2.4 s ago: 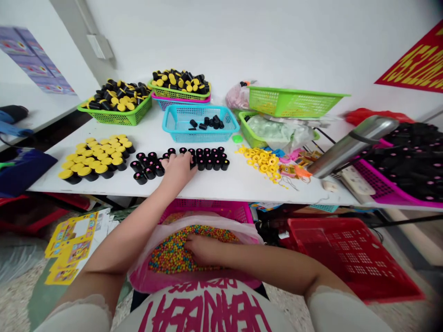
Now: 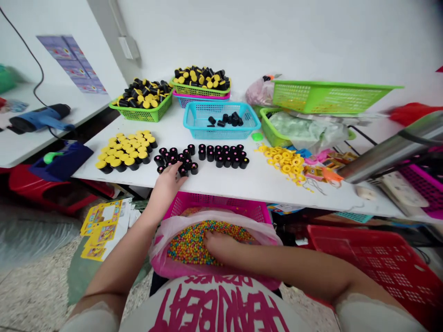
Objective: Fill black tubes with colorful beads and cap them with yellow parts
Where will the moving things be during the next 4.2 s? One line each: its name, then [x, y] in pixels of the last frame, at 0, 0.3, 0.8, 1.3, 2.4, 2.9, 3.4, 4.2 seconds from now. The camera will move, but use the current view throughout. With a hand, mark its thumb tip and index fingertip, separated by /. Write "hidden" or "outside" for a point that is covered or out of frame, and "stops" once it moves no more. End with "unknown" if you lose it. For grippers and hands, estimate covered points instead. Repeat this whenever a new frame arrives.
black tube: [219, 161] [219, 160] [217, 173] [204, 243] [200, 238] [199, 229] [184, 185] [183, 173]
left hand: [185, 177]/[182, 163] [219, 164]/[212, 155] [218, 178]/[218, 165] [202, 250]/[207, 241] [198, 246]/[209, 235] [200, 235]/[204, 217] [187, 191]/[177, 168] [230, 169]/[223, 151]
right hand: [213, 244]/[209, 246] [209, 247]/[205, 248] [212, 248]/[203, 243] [214, 240]/[204, 236] [211, 248]/[205, 246] [225, 243]/[212, 238] [226, 240]/[218, 247] [204, 252]/[201, 252]

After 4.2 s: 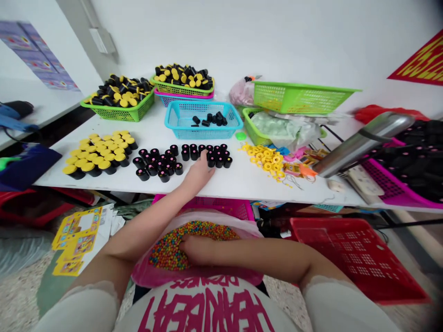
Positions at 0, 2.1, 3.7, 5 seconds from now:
black tube: [211, 161] [157, 184] [158, 175] [158, 175]
black tube: [219, 162] [219, 162] [190, 241] [161, 194]
left hand: [213, 168]/[206, 151] [162, 185]/[153, 171] [188, 247]/[193, 238] [166, 201]/[165, 189]
right hand: [190, 254]/[186, 255] [209, 248]/[200, 247] [203, 234]/[188, 232] [215, 246]/[208, 249]

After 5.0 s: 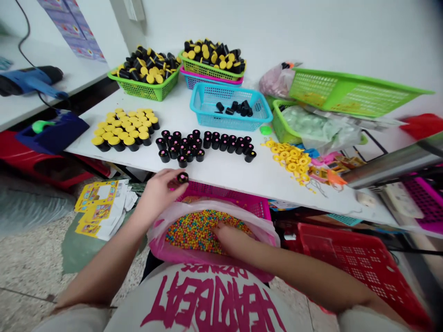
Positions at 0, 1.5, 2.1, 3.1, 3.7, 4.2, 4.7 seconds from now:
black tube: [182, 178] [181, 161] [181, 161] [181, 161] [181, 160] [175, 154] hidden
black tube with yellow dot: [251, 156] [216, 184] [196, 228] [159, 162] [162, 161] [166, 153] [168, 148]
left hand: [187, 185]/[186, 173] [217, 190]/[222, 180] [200, 237]/[199, 232] [166, 165]/[153, 148] [181, 170]/[154, 141] [182, 160]/[158, 130] [184, 156]/[163, 125]
right hand: [225, 236]/[217, 237] [207, 238]/[197, 233] [207, 233]/[196, 228] [208, 239]/[200, 235] [182, 168]/[200, 139] [176, 161]/[188, 133] [178, 161]/[198, 134]

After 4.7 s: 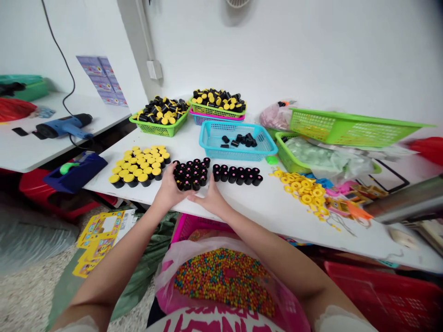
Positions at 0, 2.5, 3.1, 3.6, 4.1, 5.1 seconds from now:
black tube: hidden hidden [230, 200] [212, 279] [200, 275] [205, 274]
small cluster of black tubes: [237, 175] [261, 194] [256, 196] stops
left hand: [193, 190]/[176, 163] [241, 186]/[240, 174] [233, 208]/[232, 190] [212, 288]/[218, 276] [203, 281]/[202, 270] [207, 283]/[214, 273]
right hand: [188, 198]/[208, 169] [279, 191]/[271, 185] [231, 283]/[223, 274] [237, 271]/[228, 266] [213, 257]/[205, 256] [217, 287]/[206, 280]

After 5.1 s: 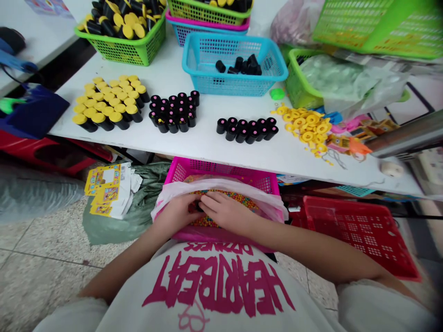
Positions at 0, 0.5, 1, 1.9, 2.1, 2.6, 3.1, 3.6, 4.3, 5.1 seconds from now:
black tube: [198, 205] [199, 206] [173, 133] [182, 131] stops
black tube: [221, 126] [221, 126] [221, 126] [212, 147] [203, 204] [205, 208] [204, 209] [208, 206] [171, 131] [173, 135]
black tube: [230, 134] [230, 134] [230, 134] [230, 134] [230, 134] [230, 134] [230, 134] [230, 134] [230, 134] [222, 153]
left hand: [200, 210]/[206, 203] [202, 215]/[207, 204] [181, 141]/[172, 127] [217, 156]/[216, 144] [206, 209]/[210, 201] [208, 212]/[209, 210] [205, 214]/[211, 211] [211, 216]/[215, 204] [176, 141]/[160, 118] [225, 162]/[227, 147]
right hand: [207, 212]/[199, 208] [220, 210]/[205, 213] [226, 213]/[217, 211] [214, 214]/[204, 211] [218, 212]/[209, 208] [213, 212]/[208, 208] [219, 216]/[204, 224] [224, 208]/[215, 203] [217, 213]/[210, 214] [216, 216]/[208, 211]

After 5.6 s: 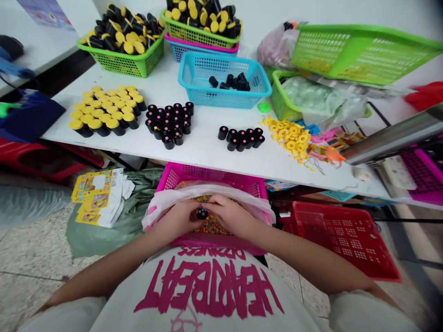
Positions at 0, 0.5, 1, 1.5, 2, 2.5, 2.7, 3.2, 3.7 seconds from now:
black tube: [201, 213] [198, 212] [184, 192] [158, 139] stops
black tube: [223, 133] [223, 133] [223, 133] [223, 133] [223, 132] [194, 203] [198, 216] [199, 213] [188, 200]
left hand: [202, 219]/[205, 213] [200, 218]/[206, 212] [186, 198]/[186, 187] [162, 146]/[144, 121] [223, 137]/[224, 124] [194, 210]/[202, 202] [198, 222]/[205, 214] [200, 220]/[207, 210] [186, 205]/[190, 192]
right hand: [211, 213]/[200, 209] [210, 221]/[202, 218] [230, 216]/[220, 217] [206, 221]/[201, 220] [202, 223]/[193, 221] [212, 215]/[205, 210] [213, 213]/[203, 209] [207, 218]/[201, 216] [222, 211]/[211, 211]

